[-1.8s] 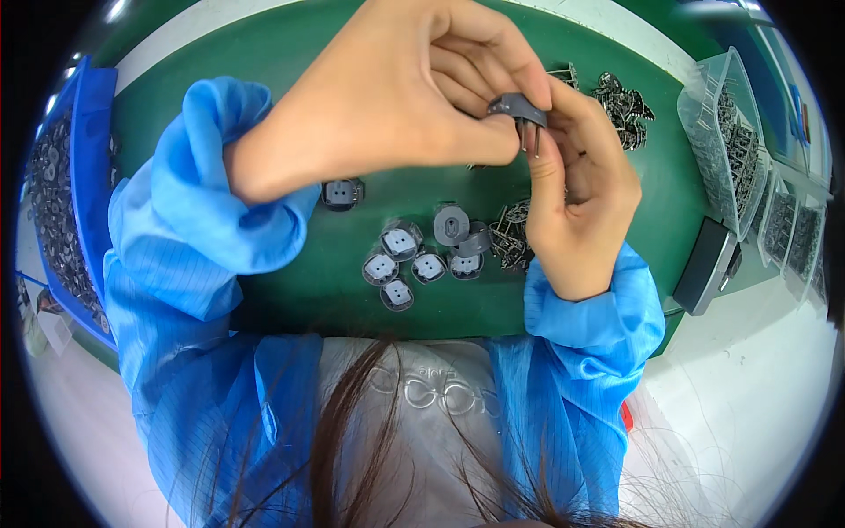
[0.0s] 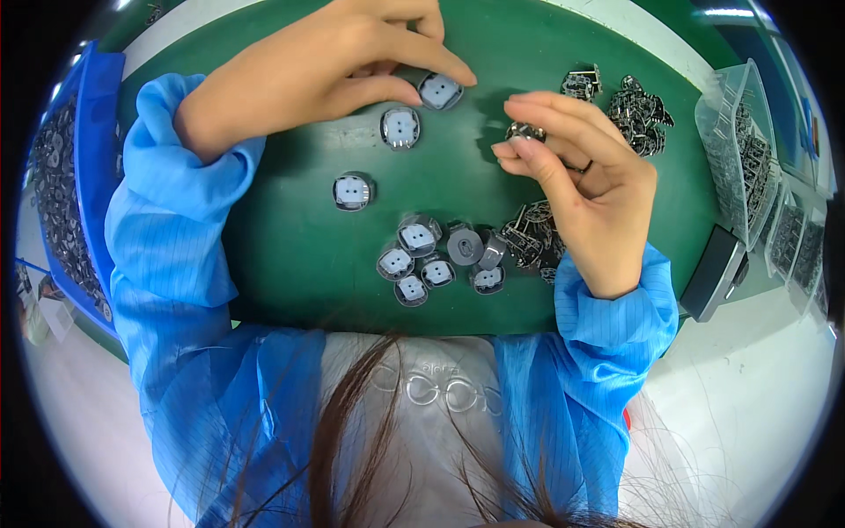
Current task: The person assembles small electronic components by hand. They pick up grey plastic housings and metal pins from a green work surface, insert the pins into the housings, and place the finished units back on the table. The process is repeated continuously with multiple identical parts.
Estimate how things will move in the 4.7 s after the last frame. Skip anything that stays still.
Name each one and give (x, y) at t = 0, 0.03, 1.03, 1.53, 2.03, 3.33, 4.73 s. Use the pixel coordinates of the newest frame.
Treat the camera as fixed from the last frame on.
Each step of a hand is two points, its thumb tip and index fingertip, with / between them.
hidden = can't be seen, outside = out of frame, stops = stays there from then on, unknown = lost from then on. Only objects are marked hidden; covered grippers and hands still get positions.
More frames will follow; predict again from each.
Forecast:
grey plastic housing: (440, 90) (444, 91) (505, 150) (519, 162) (531, 169) hidden hidden
small circuit board with metal pins: (526, 133) (526, 137) (520, 153) (531, 165) (538, 171) hidden hidden
grey plastic housing: (400, 127) (400, 127) (400, 127) (400, 127) (400, 127) (400, 127) (428, 72)
left hand: (409, 109)/(454, 83) (408, 116)/(448, 81) (494, 187)/(504, 127) (494, 200)/(511, 143) (513, 201)/(530, 153) outside (410, 99)/(425, 48)
right hand: (520, 136)/(506, 114) (520, 135)/(508, 114) (529, 143)/(544, 126) (539, 146)/(550, 136) (550, 154)/(560, 144) (534, 135)/(553, 61) (465, 126)/(495, 79)

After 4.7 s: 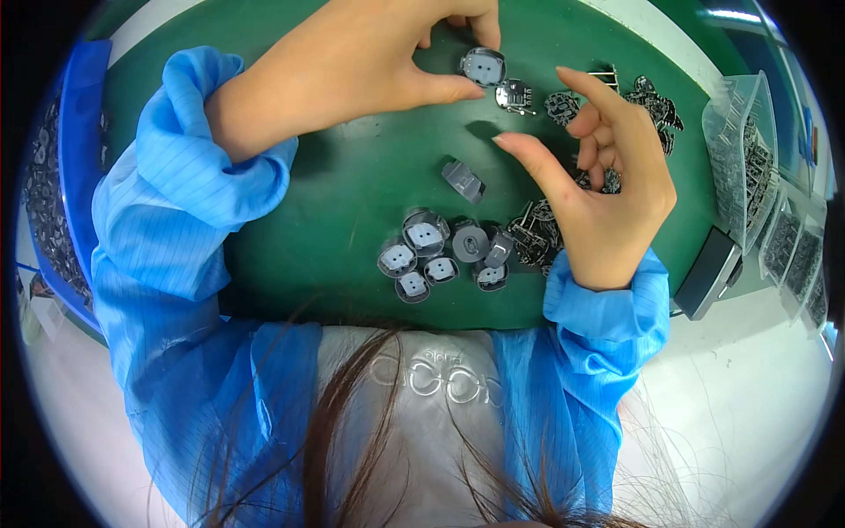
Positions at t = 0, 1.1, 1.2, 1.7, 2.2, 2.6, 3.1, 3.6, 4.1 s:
grey plastic housing: (483, 67) (494, 133) (493, 133) (492, 144) (489, 141) (486, 139) (504, 104) (535, 78) hidden
small circuit board with metal pins: (514, 96) (506, 148) (506, 146) (505, 149) (505, 163) (499, 144) (508, 117) (545, 103) hidden
left hand: (461, 94)/(485, 42) (470, 157)/(490, 126) (471, 159)/(491, 126) (471, 172)/(490, 134) (465, 168)/(488, 128) (462, 164)/(485, 129) (465, 124)/(495, 90) (500, 84)/(522, 41) unknown
right hand: (515, 128)/(553, 86) (525, 132)/(549, 93) (525, 130)/(552, 92) (526, 138)/(563, 122) (526, 144)/(574, 124) (517, 130)/(564, 111) (520, 115)/(542, 52) (564, 100)/(563, 55) (563, 119)/(579, 95)

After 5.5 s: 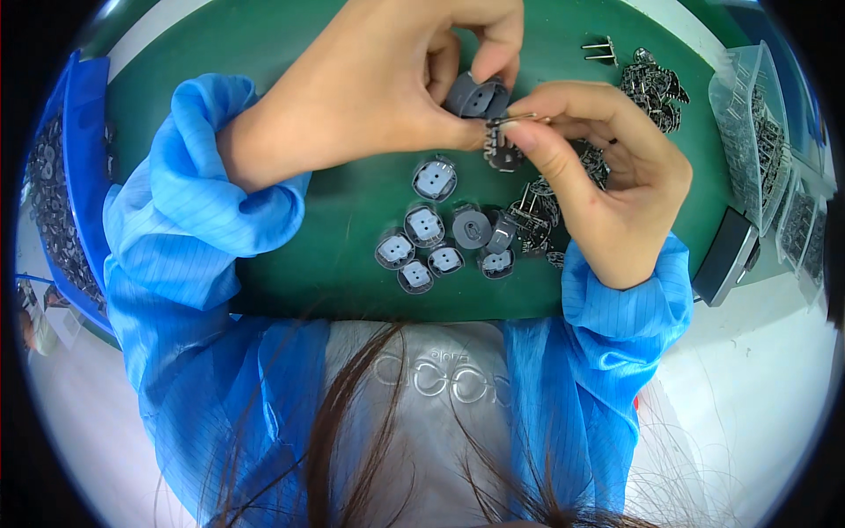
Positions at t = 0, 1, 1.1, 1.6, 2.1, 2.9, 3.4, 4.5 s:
grey plastic housing: (478, 98) (505, 102) (506, 102) (507, 98) (522, 78) (517, 93) (527, 117) (512, 90)
small circuit board with metal pins: (503, 143) (519, 106) (518, 106) (515, 93) (531, 92) (629, 122) (539, 122) (520, 104)
left hand: (474, 123)/(471, 74) (474, 125)/(491, 77) (477, 123)/(498, 77) (470, 103)/(496, 68) (479, 105)/(505, 46) (492, 126)/(515, 64) (481, 134)/(504, 83) (475, 116)/(503, 79)
right hand: (504, 126)/(517, 93) (542, 92)/(551, 76) (538, 91)/(550, 75) (529, 94)/(537, 57) (532, 97)/(534, 29) (597, 109)/(629, 73) (555, 109)/(565, 90) (526, 96)/(536, 39)

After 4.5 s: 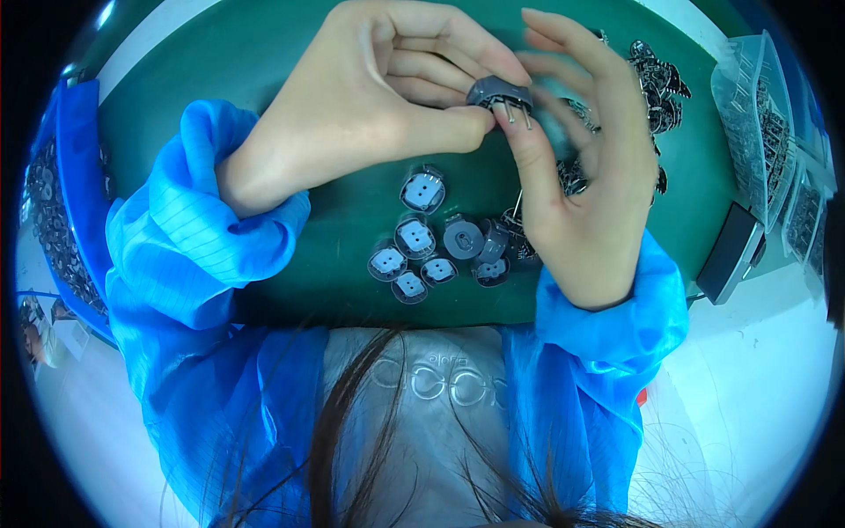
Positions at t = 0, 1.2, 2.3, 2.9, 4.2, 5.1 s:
grey plastic housing: (499, 95) (528, 133) (565, 90) (545, 99) (558, 107) (534, 71)
small circuit board with metal pins: (508, 110) (557, 152) (541, 120) (520, 131) (562, 127) (544, 81)
left hand: (462, 124)/(491, 83) (463, 147)/(532, 115) (520, 192)/(565, 72) (519, 191)/(549, 76) (513, 132)/(542, 80) (497, 88)/(499, 49)
right hand: (514, 102)/(521, 41) (524, 133)/(503, 43) (559, 125)/(596, 61) (550, 125)/(598, 47) (483, 136)/(543, 33) (534, 97)/(546, 23)

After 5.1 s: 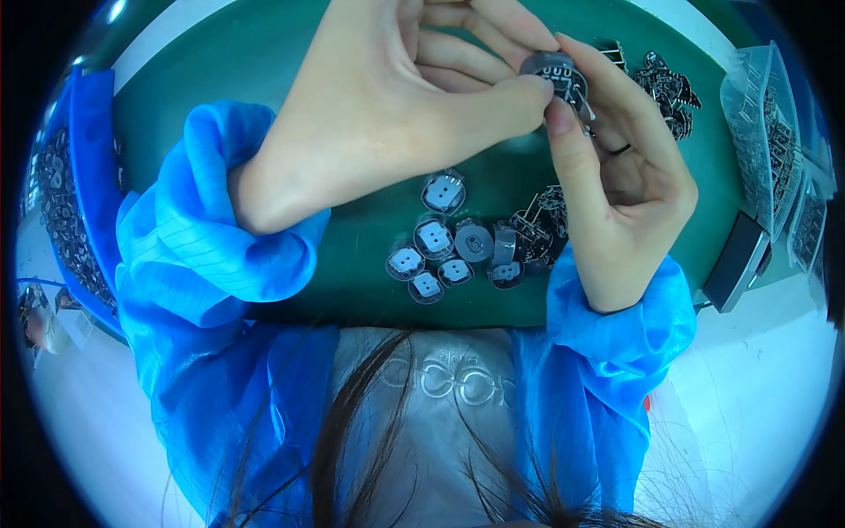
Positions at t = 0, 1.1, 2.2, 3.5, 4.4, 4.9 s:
grey plastic housing: (444, 193) (444, 193) (444, 193) (529, 117) (529, 111) (512, 95)
grey plastic housing: (553, 79) (572, 122) hidden hidden hidden hidden
small circuit board with metal pins: (562, 90) (597, 126) hidden hidden hidden hidden
small circuit board with metal pins: hidden hidden (618, 79) (542, 121) (543, 115) (532, 114)
left hand: (519, 95)/(520, 58) (513, 125)/(565, 78) unknown
right hand: (552, 104)/(564, 33) (573, 133)/(539, 73) (616, 78)/(622, 62) (562, 112)/(567, 93) (558, 105)/(568, 87) (533, 104)/(530, 51)

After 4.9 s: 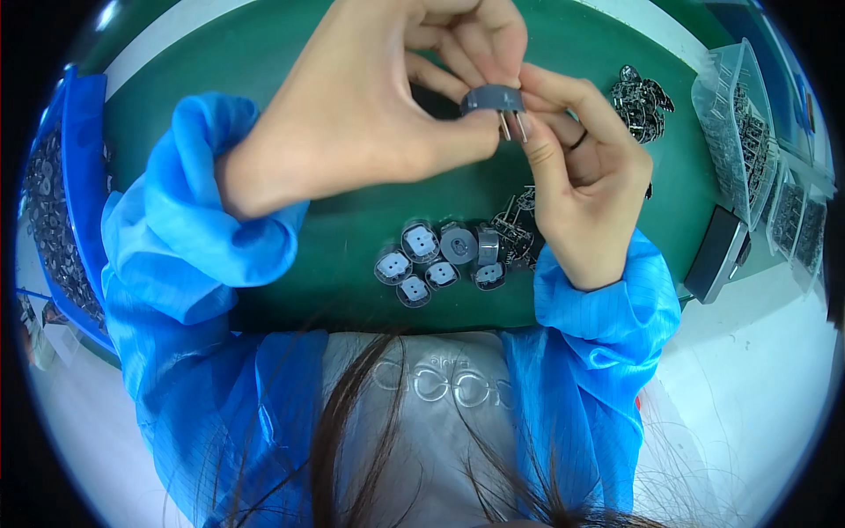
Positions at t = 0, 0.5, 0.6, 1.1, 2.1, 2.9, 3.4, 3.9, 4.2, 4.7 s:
bunch of grey plastic housings: (418, 264) (418, 264) (418, 264) (415, 42) hidden hidden hidden (365, 43) stops
grey plastic housing: hidden hidden hidden hidden (552, 89) (534, 108) (557, 75) hidden hidden hidden
small circuit board with metal pins: hidden (625, 95) (637, 82) (566, 79) (573, 112) (546, 119) (572, 100) hidden hidden hidden
grey plastic housing: (458, 244) (458, 244) (458, 244) (462, 56) hidden hidden hidden (495, 80) (488, 90) (523, 45)
left hand: (481, 122)/(504, 66) (461, 114)/(491, 30) (447, 252)/(515, 161) (431, 69)/(462, 25) (556, 107)/(602, 59) (525, 146)/(543, 96) (553, 107)/(572, 58) unknown
right hand: (511, 111)/(507, 61) (628, 95)/(636, 81) (638, 92)/(644, 78) (557, 103)/(572, 69) (577, 109)/(577, 78) (571, 113)/(578, 89) (562, 88)/(563, 43) (543, 112)/(542, 69) (569, 110)/(555, 83) (564, 102)/(567, 70)

